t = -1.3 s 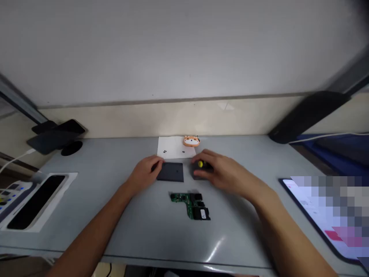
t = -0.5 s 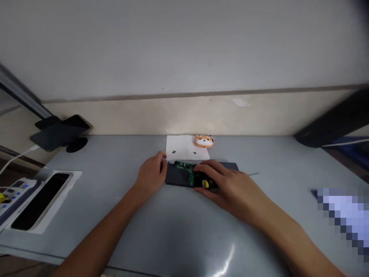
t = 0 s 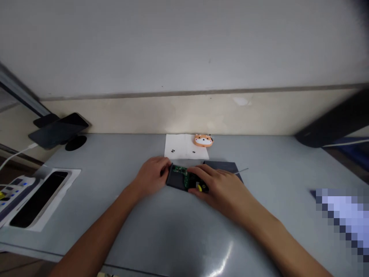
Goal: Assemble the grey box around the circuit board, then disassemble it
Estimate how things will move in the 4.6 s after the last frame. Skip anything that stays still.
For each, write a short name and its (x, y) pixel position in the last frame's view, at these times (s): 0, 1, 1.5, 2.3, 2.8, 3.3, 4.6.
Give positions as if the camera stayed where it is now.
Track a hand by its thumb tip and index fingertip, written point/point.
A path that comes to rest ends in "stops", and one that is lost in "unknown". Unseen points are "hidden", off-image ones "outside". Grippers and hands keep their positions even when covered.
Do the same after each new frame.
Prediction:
green circuit board: (187, 176) (185, 177) (192, 180) stops
flat grey box base: (178, 178) (178, 180) (182, 182) (182, 185) (183, 184) (182, 185) (182, 182)
black and yellow screwdriver: (202, 186) (201, 186) (216, 175) (224, 156) (225, 156) (234, 163) (231, 169)
small black screw: (193, 151) (193, 151) (193, 151) (193, 151) (196, 149) (193, 163) (188, 175)
left hand: (166, 168)/(169, 170) (165, 171)/(169, 172) (186, 184)/(193, 170) (188, 189)/(197, 177) (190, 188)/(196, 178) (189, 189)/(197, 176) (185, 175)/(186, 176)
right hand: (193, 187)/(188, 172) (192, 188)/(188, 177) (203, 170)/(199, 168) (221, 149)/(218, 152) (223, 149)/(218, 151) (238, 148)/(227, 160) (239, 151)/(227, 167)

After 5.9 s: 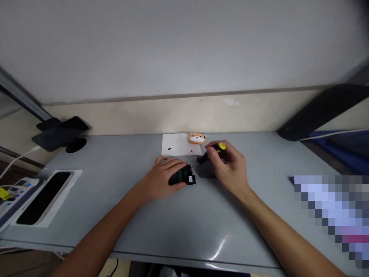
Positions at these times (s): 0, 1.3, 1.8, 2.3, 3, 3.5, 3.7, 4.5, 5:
left hand: (185, 184)/(189, 167) (182, 175)/(185, 170) (183, 173)/(184, 174) (183, 175)/(185, 171) (184, 184)/(190, 167) stops
right hand: (207, 148)/(206, 150) (210, 149)/(208, 151) (210, 149)/(208, 152) (215, 146)/(211, 149) (214, 145)/(211, 148) (207, 149)/(206, 151) (205, 150)/(205, 152) (204, 150)/(203, 152) (203, 152)/(203, 153)

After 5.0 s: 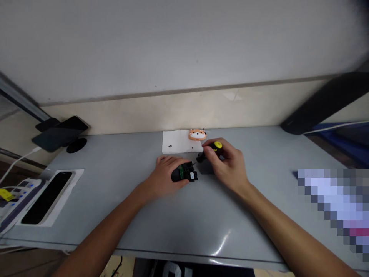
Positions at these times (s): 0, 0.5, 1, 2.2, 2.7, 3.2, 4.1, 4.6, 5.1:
black and yellow screwdriver: (205, 154) (203, 157) (196, 147) (194, 147) (197, 147) (200, 146) (197, 151) (198, 148) (203, 143)
left hand: (187, 181)/(191, 165) (187, 181)/(190, 164) (187, 181)/(190, 165) (187, 181)/(190, 164) (187, 181)/(190, 164) (186, 180)/(190, 165) (187, 181)/(191, 165) (187, 181)/(190, 165) (186, 181)/(186, 173)
right hand: (204, 148)/(204, 149) (202, 153)/(198, 151) (195, 139)/(191, 145) (200, 131)/(184, 138) (205, 129)/(189, 139) (207, 127)/(188, 133) (203, 135)/(199, 145) (204, 130)/(190, 136) (209, 125)/(193, 133)

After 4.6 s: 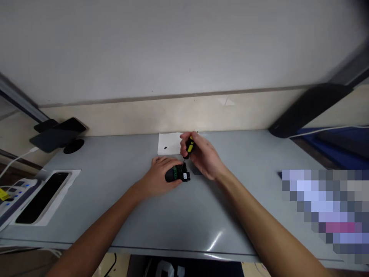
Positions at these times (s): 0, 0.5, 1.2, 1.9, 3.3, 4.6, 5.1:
left hand: (180, 181)/(183, 166) (180, 180)/(180, 174) stops
right hand: (194, 132)/(182, 138) (199, 128)/(185, 135) (196, 131)/(188, 135) (192, 138)/(194, 145) (200, 130)/(185, 134) (198, 134)/(198, 144) (200, 131)/(195, 139)

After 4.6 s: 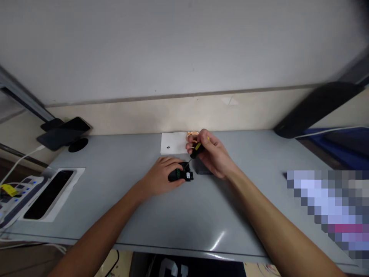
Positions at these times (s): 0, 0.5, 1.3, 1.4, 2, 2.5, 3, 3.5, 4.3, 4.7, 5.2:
right hand: (202, 133)/(202, 143) (204, 131)/(199, 139) (199, 134)/(200, 139) (207, 129)/(194, 133) (206, 128)/(194, 137) (212, 127)/(198, 140) (203, 133)/(201, 146) (197, 137)/(198, 144) (194, 142)/(201, 146) (204, 131)/(190, 135) (201, 132)/(188, 131)

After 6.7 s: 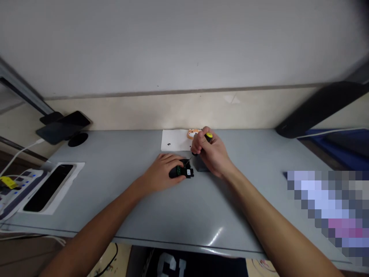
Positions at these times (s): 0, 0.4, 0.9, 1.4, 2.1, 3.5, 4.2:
black and yellow screwdriver: (201, 145) (197, 145) (207, 138) (215, 136) (201, 138) (199, 138) (191, 143)
small black screw: hidden hidden (191, 147) (191, 147) (175, 155) (172, 155) (172, 160)
left hand: (184, 177)/(186, 169) (184, 177)/(185, 170) (186, 176)/(188, 168) (185, 174)/(188, 165) (174, 157)/(175, 153) (174, 156)/(174, 155) (170, 154)/(171, 161)
right hand: (198, 132)/(201, 141) (199, 131)/(200, 139) (214, 125)/(212, 131) (224, 126)/(222, 131) (209, 125)/(207, 133) (209, 125)/(204, 131) (195, 135)/(194, 136)

